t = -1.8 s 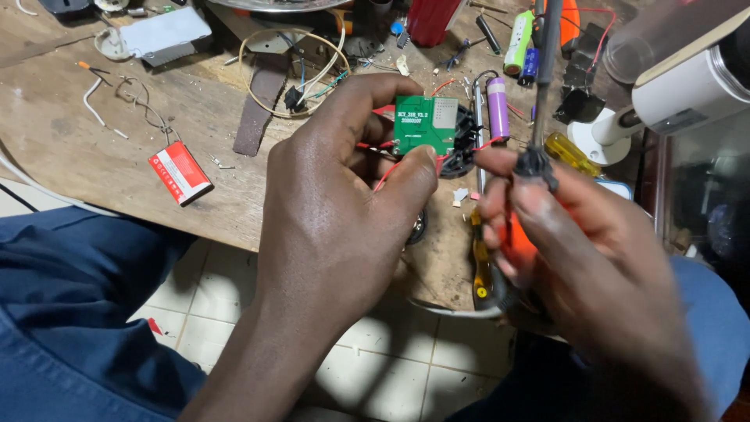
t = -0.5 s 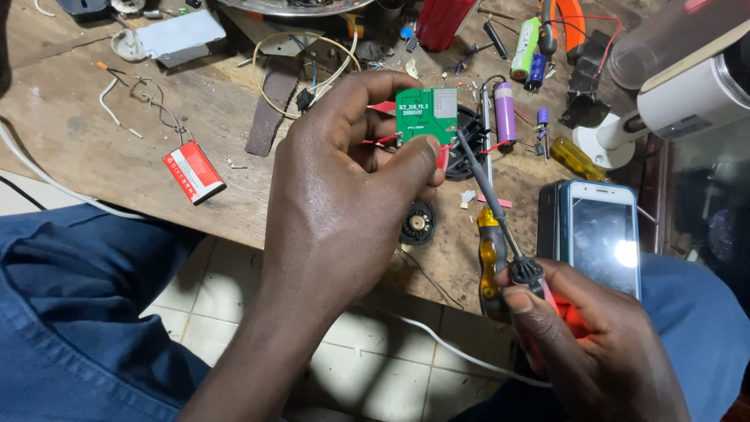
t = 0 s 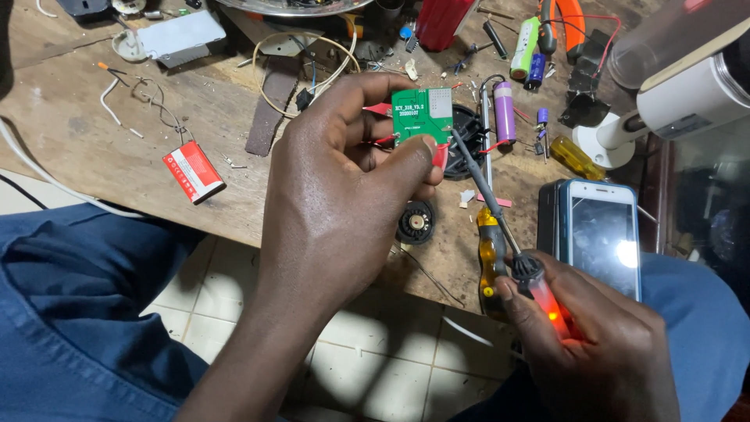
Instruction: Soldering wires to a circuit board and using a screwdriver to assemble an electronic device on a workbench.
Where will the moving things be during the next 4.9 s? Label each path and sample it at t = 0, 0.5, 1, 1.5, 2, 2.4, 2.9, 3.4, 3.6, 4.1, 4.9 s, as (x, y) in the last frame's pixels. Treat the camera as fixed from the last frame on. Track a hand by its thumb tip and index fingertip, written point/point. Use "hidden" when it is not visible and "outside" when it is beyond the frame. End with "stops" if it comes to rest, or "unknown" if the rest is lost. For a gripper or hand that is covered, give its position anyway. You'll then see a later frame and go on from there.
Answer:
round red plastic housing: (396, 138) (393, 140) (392, 141) (393, 142) (392, 143) (394, 143) (392, 144) (393, 145) (376, 118) stops
right hand: (508, 286)/(521, 272) (512, 283)/(520, 263) (516, 283)/(521, 263) (520, 280)/(522, 262) (513, 285)/(520, 258) (514, 286)/(525, 261) (512, 289)/(523, 261) (507, 293)/(517, 272) (515, 293)/(525, 255) (543, 274)/(526, 235) (523, 289)/(523, 251)

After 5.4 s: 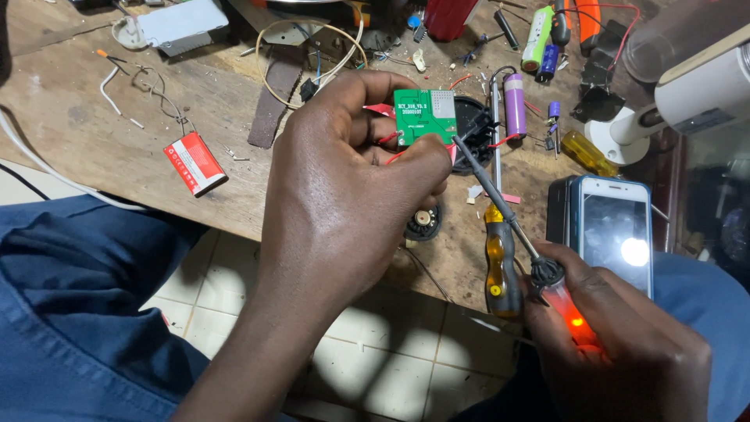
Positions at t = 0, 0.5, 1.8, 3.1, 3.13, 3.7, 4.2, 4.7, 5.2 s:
green circuit board: (424, 117) (427, 118) (427, 120) (435, 124) (435, 123) (434, 119) (443, 117) (445, 117) (439, 118)
soldering iron with red glowing handle: (546, 274) (552, 274) (556, 277) (563, 281) (563, 281) (560, 279) stops
round red plastic housing: (381, 111) (384, 111) (384, 113) (396, 116) (396, 116) (394, 113) (402, 112) (403, 110) (393, 115)
left hand: (431, 150)/(430, 105) (432, 150)/(433, 107) (433, 150)/(436, 100) (432, 156)/(448, 116) (432, 156)/(448, 116) (436, 151)/(451, 111) (454, 148)/(448, 95) (454, 148)/(448, 97) (452, 147)/(440, 99)
right hand: (555, 293)/(536, 246) (563, 298)/(545, 235) (548, 287)/(546, 243) (572, 301)/(543, 258) (571, 301)/(545, 257) (560, 300)/(547, 257) (554, 295)/(555, 257) (553, 299)/(553, 258) (576, 301)/(555, 249)

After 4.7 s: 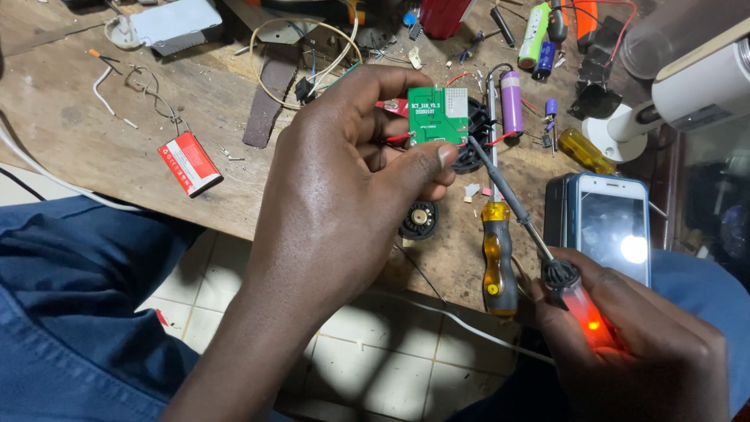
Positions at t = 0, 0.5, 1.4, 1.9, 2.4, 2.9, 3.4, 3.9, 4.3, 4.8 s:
green circuit board: (438, 115) (433, 117) (424, 118) (424, 117) (433, 114) (434, 111) (439, 118) (447, 125) stops
soldering iron with red glowing handle: (559, 275) (559, 273) (556, 275) (557, 277) (561, 273) (559, 270) (573, 108) (552, 106) (553, 110) (556, 111)
round red plastic housing: (396, 109) (386, 113) (379, 112) (378, 113) (388, 110) (389, 108) (395, 112) (402, 114) stops
left hand: (448, 146)/(441, 95) (446, 145)/(433, 98) (423, 151)/(424, 100) (426, 145)/(425, 98) (444, 148)/(435, 89) (436, 145)/(438, 94) (436, 158)/(446, 97) (431, 162)/(447, 104) (435, 168)/(454, 110) (442, 167)/(457, 113)
right hand: (550, 298)/(549, 257) (572, 299)/(551, 247) (571, 301)/(549, 233) (576, 310)/(545, 245) (555, 291)/(549, 241) (528, 289)/(539, 253) (494, 143)/(510, 130) (480, 145)/(493, 129) (478, 151)/(499, 131) (488, 145)/(496, 141)

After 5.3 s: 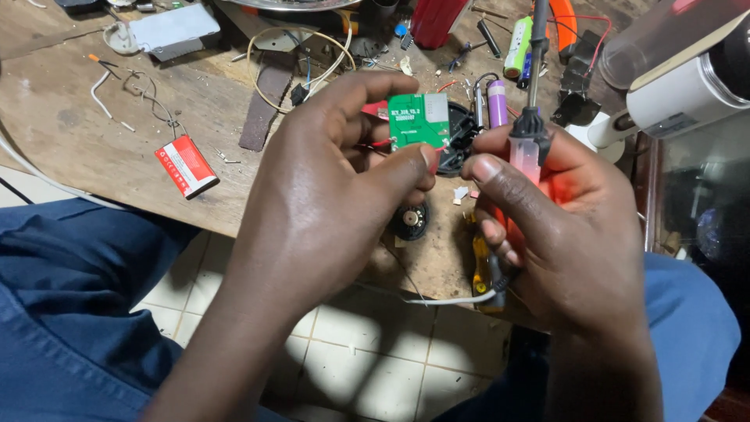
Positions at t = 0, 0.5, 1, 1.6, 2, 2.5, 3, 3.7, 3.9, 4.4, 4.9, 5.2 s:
green circuit board: (418, 122) (414, 121) (421, 122) (426, 102) stops
soldering iron with red glowing handle: (529, 127) (553, 161) (539, 155) (524, 150) (508, 151) (522, 151) (530, 146) (526, 149) (532, 147) (574, 157) (574, 182) (577, 177)
short thin white wire: hidden hidden hidden hidden hidden hidden hidden hidden hidden hidden (474, 221) (483, 207)
left hand: (430, 153)/(425, 94) (400, 155)/(423, 97) (421, 155)/(429, 95) (408, 111)/(408, 64) (351, 70)/(358, 19) (303, 156)/(275, 158) (321, 157)/(271, 144) (287, 160)/(285, 164) (309, 160)/(276, 160) (346, 171)/(373, 187) (482, 248)/(438, 277) (474, 230)/(453, 256)
right hand: (473, 162)/(473, 149) (521, 191)/(503, 170) (501, 184)/(494, 170) (474, 180)/(478, 160) (469, 178)/(456, 156) (481, 173)/(466, 159) (487, 172)/(472, 158) (485, 178)/(476, 160) (488, 176)/(481, 161) (500, 178)/(507, 170) (488, 215)/(520, 191) (491, 211)/(521, 184)

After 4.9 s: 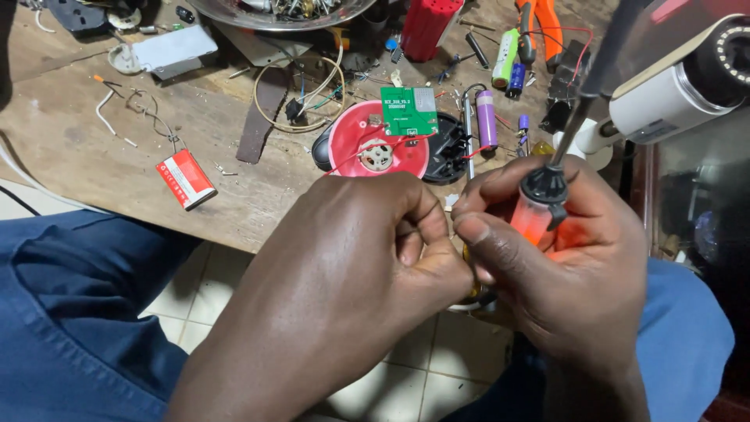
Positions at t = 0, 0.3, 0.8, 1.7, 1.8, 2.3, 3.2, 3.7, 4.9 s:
soldering iron with red glowing handle: (544, 188) (547, 183) (595, 165) (493, 86) (490, 86) (483, 95) (482, 97) (487, 98) (495, 112)
round red plastic housing: (379, 148) (379, 148) (379, 148) (379, 148) (379, 148) (379, 148) (379, 148) (379, 148) (382, 173)
short thin white wire: (451, 226) (458, 213) (487, 206) (423, 127) (423, 127) (425, 138) (423, 141) (413, 147) (380, 151)
left hand: (460, 252)/(416, 281) (450, 235)/(429, 260) (482, 208)/(467, 220) (401, 130)/(397, 121) (400, 131)/(401, 120) (404, 142)/(404, 132) (404, 141)/(408, 131) (384, 144)/(384, 75) (395, 150)/(418, 96)
right hand: (463, 220)/(495, 197) (467, 217)/(496, 190) (513, 201)/(539, 176) (450, 113)/(447, 117) (444, 115)/(444, 118) (434, 131)/(437, 128) (436, 130)/(438, 135) (433, 135)/(441, 135) (434, 140)/(449, 139)

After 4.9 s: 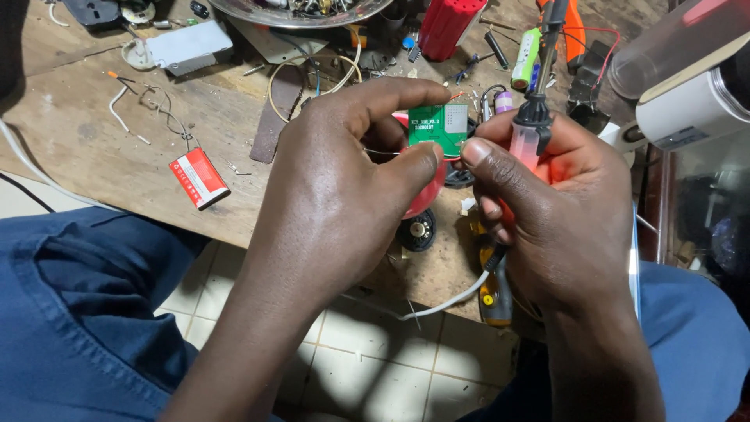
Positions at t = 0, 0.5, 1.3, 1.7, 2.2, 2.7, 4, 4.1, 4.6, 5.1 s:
green circuit board: (437, 129) (435, 130) (431, 121) (433, 121) (429, 123) (423, 120) stops
soldering iron with red glowing handle: (532, 117) (531, 119) (544, 242) (528, 278) (520, 273) (521, 268) (542, 267) (544, 266) (541, 268) (537, 268)
short thin white wire: (410, 155) (406, 156) (386, 148) (385, 148) (382, 151) (376, 150) stops
left hand: (428, 155)/(452, 100) (422, 155)/(451, 104) (424, 143)/(445, 92) (425, 142)/(448, 92) (419, 149)/(444, 92) (418, 145)/(438, 94) (413, 142)/(437, 85) (413, 135)/(436, 81) (417, 139)/(437, 90) (422, 140)/(435, 90)
right hand: (466, 144)/(481, 144) (466, 144)/(480, 144) (537, 263)/(500, 238) (522, 299)/(492, 290) (506, 294)/(499, 325) (494, 297)/(523, 243) (530, 285)/(543, 240) (529, 281)/(544, 241) (516, 282)/(537, 247) (514, 288)/(535, 247)

